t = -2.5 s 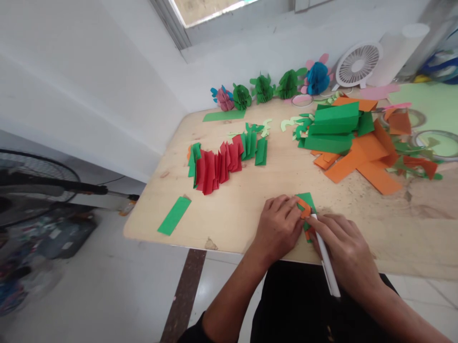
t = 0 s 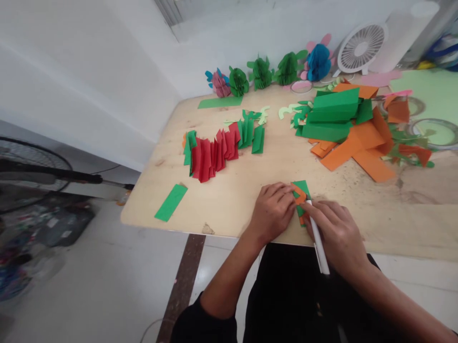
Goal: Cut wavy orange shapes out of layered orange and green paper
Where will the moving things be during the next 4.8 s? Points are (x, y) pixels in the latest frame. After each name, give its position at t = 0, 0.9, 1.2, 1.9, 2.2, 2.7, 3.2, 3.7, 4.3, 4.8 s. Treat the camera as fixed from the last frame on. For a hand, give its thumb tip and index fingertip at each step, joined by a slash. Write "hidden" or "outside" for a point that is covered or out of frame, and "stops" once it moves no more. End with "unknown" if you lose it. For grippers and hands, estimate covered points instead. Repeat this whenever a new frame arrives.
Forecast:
white pen: (318, 239) (318, 239) (318, 237) (318, 237) (318, 237) (319, 238) (319, 239) (319, 240) (339, 192) (327, 187)
left hand: (295, 202)/(295, 204) (295, 202)/(296, 203) (296, 203)/(298, 202) (302, 216)/(299, 203) stops
right hand: (307, 219)/(299, 206) (308, 219)/(301, 206) (308, 219)/(301, 206) (308, 218)/(299, 202) (308, 218)/(300, 205) (309, 218)/(300, 204) (310, 220)/(300, 205) (309, 220)/(299, 204) (308, 186)/(304, 187) (300, 185)/(299, 184)

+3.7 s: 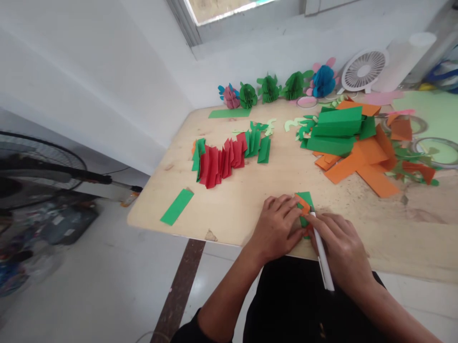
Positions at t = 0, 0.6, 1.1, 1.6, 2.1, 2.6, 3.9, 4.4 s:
white pen: (322, 253) (342, 205) (330, 200) (329, 201) (334, 208) (344, 217) (350, 234) (350, 230)
right hand: (313, 232)/(303, 216) (312, 198)/(308, 198) (304, 196)/(303, 196) (303, 197)/(302, 196) (310, 202)/(308, 202) (315, 209)/(314, 207) (320, 222)/(318, 220) (320, 220)/(318, 218)

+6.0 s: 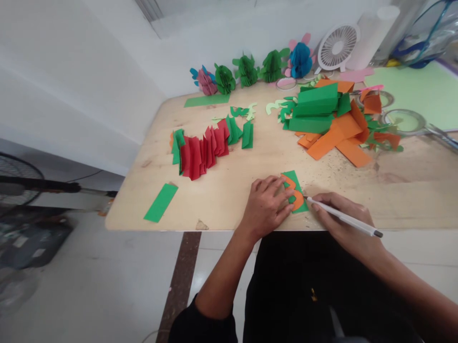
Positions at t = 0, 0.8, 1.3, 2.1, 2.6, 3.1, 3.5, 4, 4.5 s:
white pen: (342, 216) (347, 221) (337, 225) (336, 224) (337, 224) (344, 221) stops
right hand: (316, 206)/(312, 204) (314, 213)/(312, 212) (308, 216)/(303, 217) (307, 215)/(303, 217) (307, 215)/(304, 215) (312, 212)/(309, 212) (313, 210)/(313, 213) stops

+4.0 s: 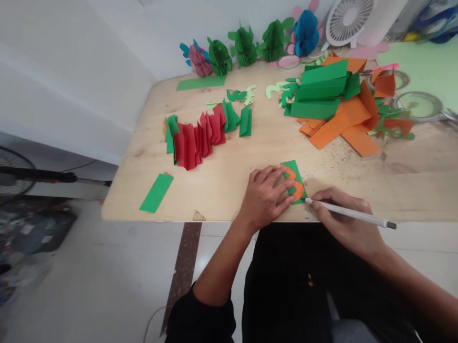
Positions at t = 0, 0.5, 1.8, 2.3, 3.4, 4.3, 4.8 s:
white pen: (348, 212) (349, 212) (351, 209) (349, 209) (346, 204) (328, 218) (327, 223)
right hand: (314, 202)/(313, 205) (316, 202)/(315, 204) (317, 199)/(317, 202) (318, 197)/(317, 200) (316, 192)/(315, 192) (309, 199)/(301, 190) (309, 201)/(300, 189)

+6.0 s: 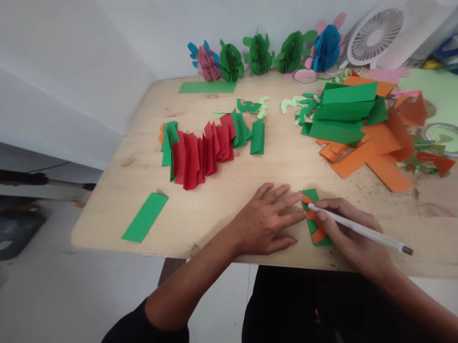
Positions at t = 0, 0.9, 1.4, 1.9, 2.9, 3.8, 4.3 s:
white pen: (357, 228) (353, 227) (354, 231) (362, 238) (368, 240) (361, 238) (366, 237)
right hand: (320, 213)/(316, 209) (318, 210)/(313, 208) (320, 213)/(316, 211) (325, 217)/(321, 216) (329, 219)/(326, 220) (322, 221)/(318, 219) (325, 219)/(322, 219)

